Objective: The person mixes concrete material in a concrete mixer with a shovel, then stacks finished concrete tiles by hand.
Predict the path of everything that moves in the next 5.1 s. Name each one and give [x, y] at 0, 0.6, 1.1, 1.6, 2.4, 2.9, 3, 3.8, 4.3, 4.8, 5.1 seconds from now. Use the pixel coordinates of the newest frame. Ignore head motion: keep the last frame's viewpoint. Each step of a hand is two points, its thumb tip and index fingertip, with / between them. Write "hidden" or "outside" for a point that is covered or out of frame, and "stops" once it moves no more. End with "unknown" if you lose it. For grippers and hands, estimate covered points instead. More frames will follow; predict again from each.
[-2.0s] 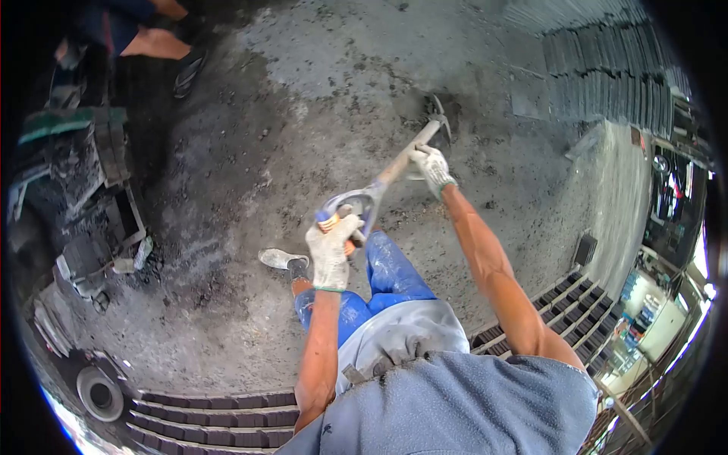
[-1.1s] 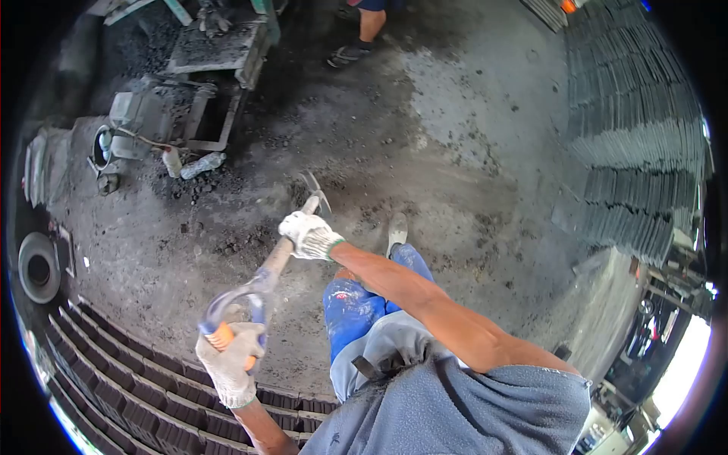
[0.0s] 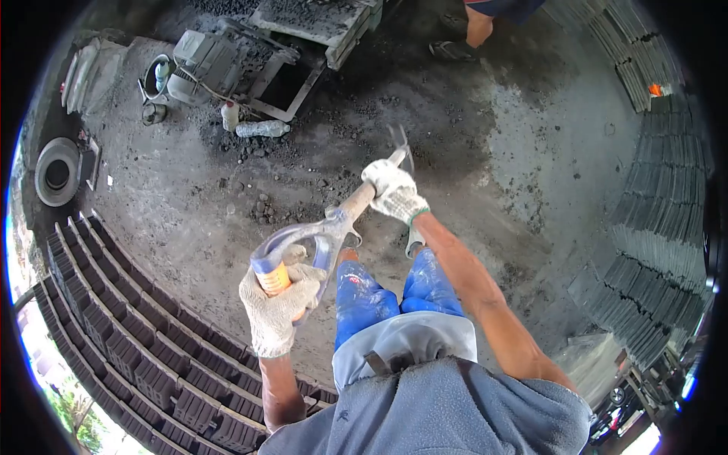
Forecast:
shovel with blue and orange D-handle: [364, 196] [239, 206] [369, 180] [228, 233] [325, 245] [229, 268] [278, 309] [486, 382] [504, 337] [498, 361] [535, 364]
left hand: [310, 277]/[296, 251] [182, 286]/[181, 274] [309, 220]/[308, 209] [177, 298]/[172, 285] [257, 282]/[258, 269] [191, 324]/[189, 308] [280, 372]/[272, 347] [350, 327]/[342, 319] [500, 248]/[490, 243] [570, 283]/[563, 278] [575, 287]/[570, 284]
right hand: [371, 191]/[367, 178] [260, 205]/[256, 197] [395, 178]/[388, 165] [255, 226]/[254, 214] [343, 233]/[345, 229] [244, 243]/[248, 237] [283, 270]/[281, 268] [472, 389]/[478, 385] [497, 341]/[500, 339] [484, 370]/[487, 368] [525, 369]/[526, 370]

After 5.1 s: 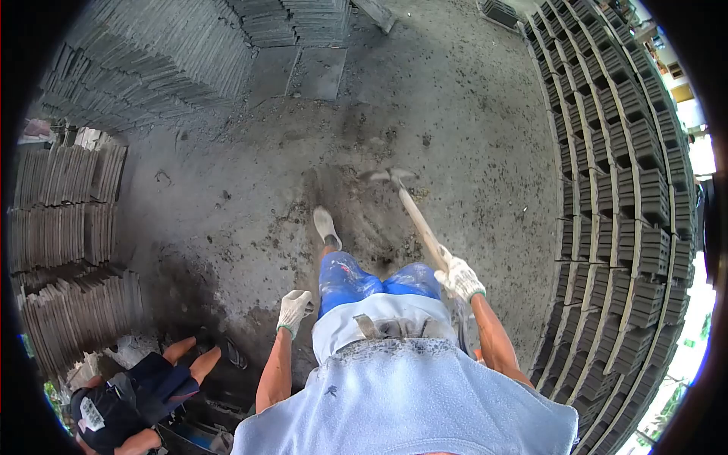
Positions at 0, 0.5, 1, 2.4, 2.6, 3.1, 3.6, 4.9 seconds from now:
shovel with blue and orange D-handle: [430, 241] [321, 92] [366, 136] [399, 231] [418, 269] [451, 183] [442, 209] [418, 328]
left hand: [308, 295]/[311, 296] [237, 236]/[241, 241] [247, 228]/[249, 235] [264, 223]/[266, 228] [293, 245]/[293, 250] [294, 211]/[293, 217] [284, 202]/[282, 205] [333, 276]/[329, 276]
right hand: [438, 275]/[443, 248] [323, 102]/[326, 89] [373, 157]/[379, 139] [410, 256]/[409, 239] [423, 294]/[426, 276] [446, 196]/[458, 182] [440, 228]/[447, 215] [412, 346]/[419, 332]

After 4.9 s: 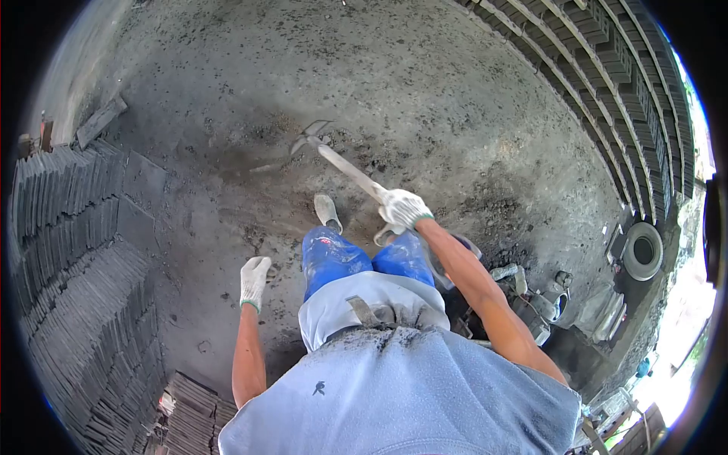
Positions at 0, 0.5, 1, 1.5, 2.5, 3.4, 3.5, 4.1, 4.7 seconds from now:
shovel with blue and orange D-handle: [370, 187] [483, 239] [518, 265] [507, 254] [568, 221] [546, 242] [547, 242] [557, 235] [572, 257]
left hand: [267, 259]/[270, 260] [376, 289]/[372, 291] [390, 277]/[388, 279] [405, 295]/[402, 295] [490, 223]/[483, 224] [511, 157]/[503, 157] [514, 153]/[506, 153] [524, 118]/[516, 118] [581, 144]/[574, 141]
right hand: [386, 204]/[377, 187] [499, 257]/[491, 242] [523, 284]/[523, 270] [518, 265]/[512, 255] [563, 241]/[570, 229] [542, 259]/[546, 247] [543, 256]/[545, 248] [555, 241]/[552, 241] [568, 255]/[567, 261]

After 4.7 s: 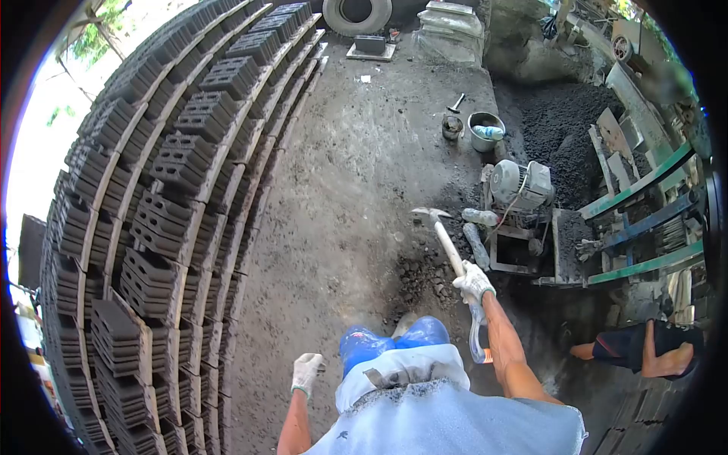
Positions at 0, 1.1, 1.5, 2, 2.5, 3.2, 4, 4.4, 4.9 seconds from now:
shovel with blue and orange D-handle: [455, 260] [432, 319] [414, 308] [404, 338] [397, 337] [428, 304] [394, 356] [380, 370] [383, 309]
left hand: [319, 355]/[320, 356] [308, 246]/[308, 251] [312, 233]/[309, 238] [345, 192]/[343, 197] [334, 189]/[331, 194] [329, 204]/[328, 209] [357, 211]/[354, 214] [382, 247]/[379, 250] [396, 284]/[393, 285]
right hand: [457, 282]/[462, 265] [432, 312]/[444, 298] [409, 305]/[426, 295] [396, 307]/[420, 312] [375, 315]/[402, 317] [414, 288]/[430, 284] [381, 347]/[401, 355] [365, 382]/[375, 384] [385, 335]/[387, 336]

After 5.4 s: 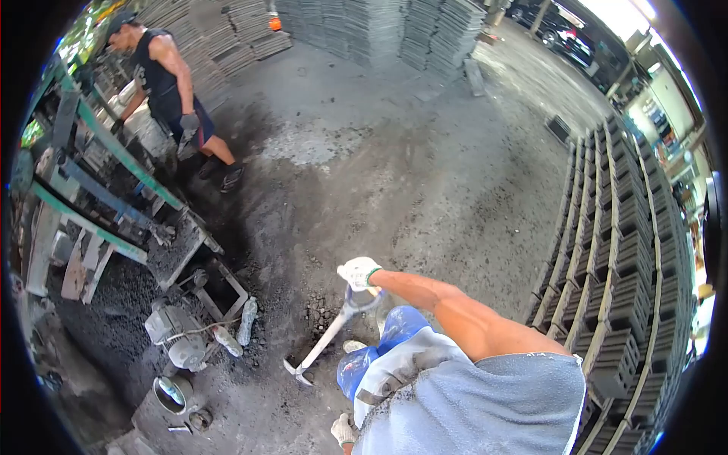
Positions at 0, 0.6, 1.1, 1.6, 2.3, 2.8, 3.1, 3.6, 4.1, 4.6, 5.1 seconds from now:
shovel with blue and orange D-handle: [332, 330] [344, 305] stops
left hand: [345, 415]/[348, 416] [343, 333]/[344, 335] [422, 262]/[420, 266] [444, 195]/[443, 200] [463, 148]/[463, 153] [436, 132]/[436, 136] [415, 108]/[416, 112] [410, 101]/[411, 106] [385, 88]/[387, 91] [340, 61]/[341, 65] [341, 41]/[342, 44]
right hand: [352, 281]/[349, 277] [475, 305]/[478, 303] [498, 296]/[499, 292] [520, 242]/[521, 243] [518, 195]/[516, 196] [498, 132]/[498, 135] [479, 123]/[479, 125] [448, 93]/[447, 95] [415, 60]/[415, 64] [384, 22]/[383, 20] outside

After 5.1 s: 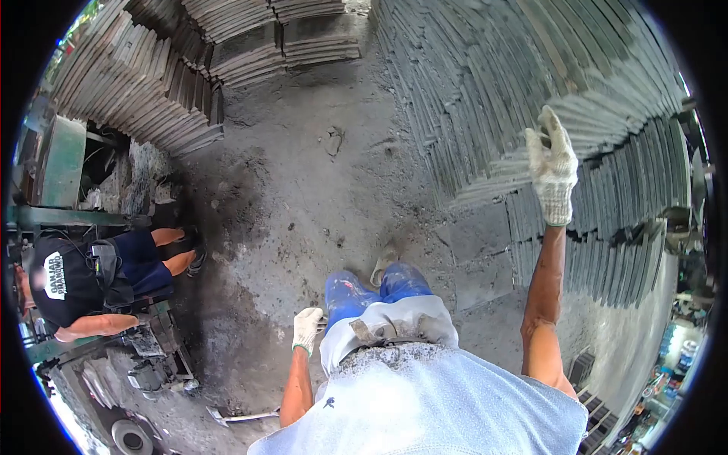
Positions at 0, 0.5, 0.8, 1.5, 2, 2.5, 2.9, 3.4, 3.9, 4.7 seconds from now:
left hand: [320, 309]/[322, 311] [295, 235]/[300, 237] [275, 194]/[280, 197] [277, 203]/[282, 206] [286, 188]/[290, 193] [285, 195]/[290, 199] [288, 212]/[292, 215] [288, 204]/[292, 208] [285, 220]/[289, 223] [352, 269]/[358, 266]
right hand: [532, 132]/[547, 109] [506, 45]/[518, 35] [503, 42]/[517, 37] [499, 40]/[514, 37] [501, 40]/[516, 38] [500, 41]/[515, 39] [499, 44]/[514, 41] [498, 44]/[513, 39] [450, 51]/[462, 46] [356, 115]/[354, 114]

